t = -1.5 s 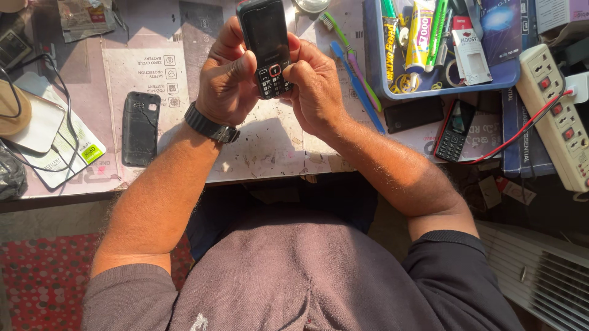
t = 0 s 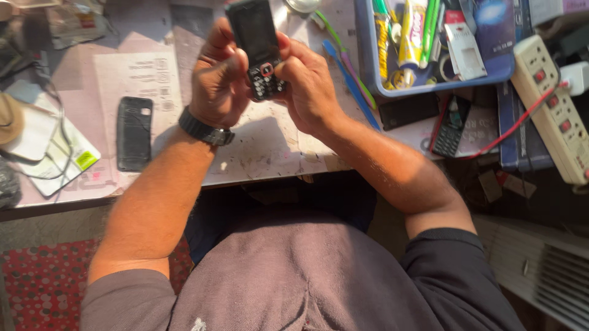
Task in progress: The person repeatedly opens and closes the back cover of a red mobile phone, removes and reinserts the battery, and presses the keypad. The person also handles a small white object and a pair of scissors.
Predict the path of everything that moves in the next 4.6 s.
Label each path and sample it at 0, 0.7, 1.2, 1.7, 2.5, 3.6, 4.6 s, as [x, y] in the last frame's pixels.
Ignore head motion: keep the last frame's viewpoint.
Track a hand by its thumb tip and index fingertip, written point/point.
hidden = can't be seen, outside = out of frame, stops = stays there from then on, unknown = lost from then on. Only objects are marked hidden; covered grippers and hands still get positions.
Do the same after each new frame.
red and black keypad phone: [258, 50] [258, 55] [243, 51] [192, 102] outside [140, 160] [185, 131]
black phone back cover: [134, 133] [134, 133] [134, 133] [134, 133] [132, 134] [244, 105] [240, 115]
left hand: [239, 57]/[245, 38] [226, 50]/[243, 32] [270, 53]/[245, 28] [172, 35]/[212, 47] outside/[40, 176] [153, 103]/[183, 92] [218, 106]/[214, 92]
right hand: [280, 72]/[261, 43] [281, 63]/[259, 54] [305, 44]/[243, 23] [312, 65]/[316, 64] [168, 157]/[147, 143] [261, 106]/[256, 89] [265, 120]/[240, 100]

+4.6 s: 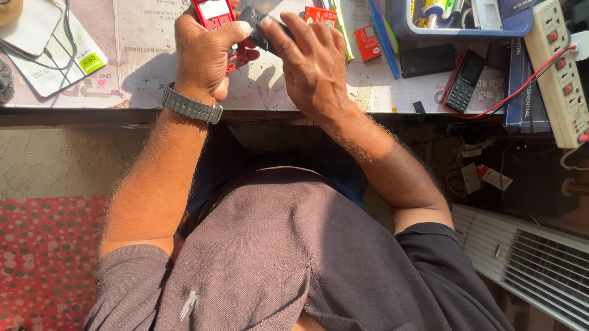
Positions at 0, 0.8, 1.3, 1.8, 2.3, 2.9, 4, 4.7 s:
red and black keypad phone: [221, 24] [224, 38] [228, 35] [224, 23] stops
black phone back cover: [269, 33] [278, 42] [292, 41] [281, 47] [278, 50] [278, 50] [272, 43] [269, 44]
left hand: [243, 28]/[239, 13] [230, 26]/[237, 14] [236, 24]/outside [257, 38]/[266, 43] [256, 44]/[262, 45] [261, 47]/[265, 47] [267, 59]/[261, 39] [270, 48]/[266, 43]
right hand: [286, 55]/[269, 20] [278, 73]/[292, 21] [282, 68]/[305, 17] [276, 75]/[299, 38] [277, 76]/[299, 39] [278, 75]/[296, 39] [270, 76]/[294, 32] [273, 74]/[291, 30]

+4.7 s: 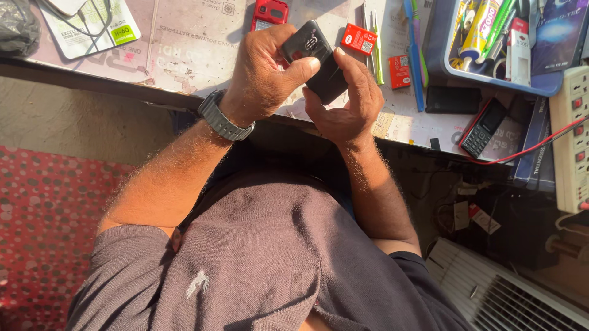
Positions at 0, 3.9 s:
black phone back cover: [318, 62] [347, 64]
right hand: [309, 86]/[338, 51] [329, 73]/[355, 33]

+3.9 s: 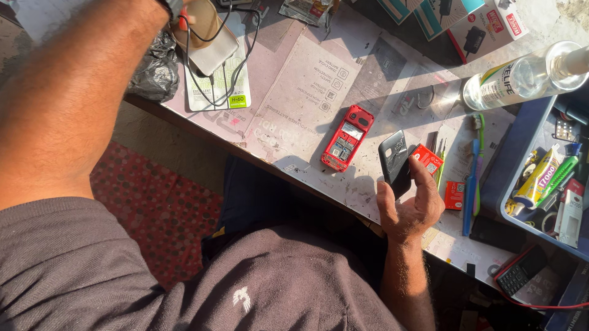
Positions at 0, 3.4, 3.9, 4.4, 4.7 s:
black phone back cover: [396, 164] [379, 178] stops
small white plastic tube: hidden hidden hidden [377, 125] [437, 157]
silver foil packet: [307, 10] hidden hidden [302, 96] [286, 102]

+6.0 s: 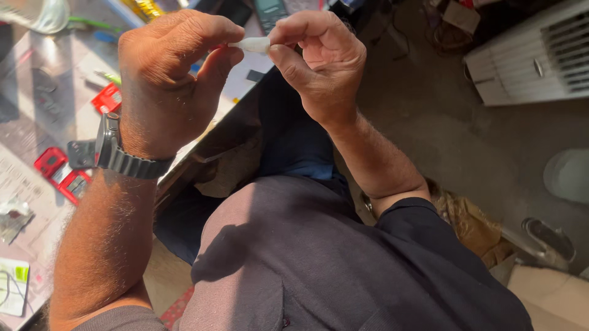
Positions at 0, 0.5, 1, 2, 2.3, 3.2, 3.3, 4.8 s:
small white plastic tube: [253, 45] [308, 38] [302, 14] [261, 7] [249, 5] [141, 40] [131, 50] [79, 120]
left hand: [229, 54]/[232, 39] [296, 46]/[291, 33] [290, 31]/[288, 21] [225, 9]/[237, 15] [221, 24]/[220, 11] [117, 24]/[116, 28] [90, 39]/[88, 42] [61, 158]/[46, 162]
right hand: [273, 49]/[283, 29] [316, 55]/[330, 32] [319, 55]/[332, 31] [272, 27]/outside [256, 24]/outside [151, 46]/[149, 39] [145, 55]/[144, 46] [87, 117]/[69, 116]

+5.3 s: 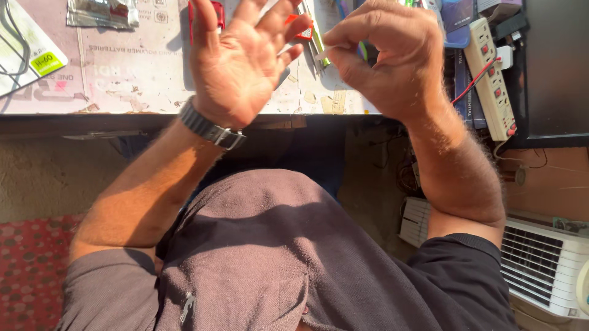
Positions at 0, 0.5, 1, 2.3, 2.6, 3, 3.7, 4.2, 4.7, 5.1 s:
small white plastic tube: [324, 53] [296, 56] [326, 51] [295, 56] [293, 56] [302, 51] [343, 42] [327, 61] [316, 62] [317, 63]
left hand: outside [175, 29]/outside [174, 28]/outside [179, 19]/outside [183, 29]/outside [182, 26]/outside [171, 22]/outside [271, 55]/[282, 3] [321, 74]/[325, 56] [316, 73]/[324, 56]
right hand: [333, 50]/[335, 43] [302, 58]/[303, 53] [332, 46]/[342, 44] [298, 55]/[303, 50] [297, 54]/[303, 52] [303, 46]/[312, 40] [351, 47]/[364, 22] [338, 64]/[335, 49] [328, 68]/[325, 60] [329, 72]/[329, 59]

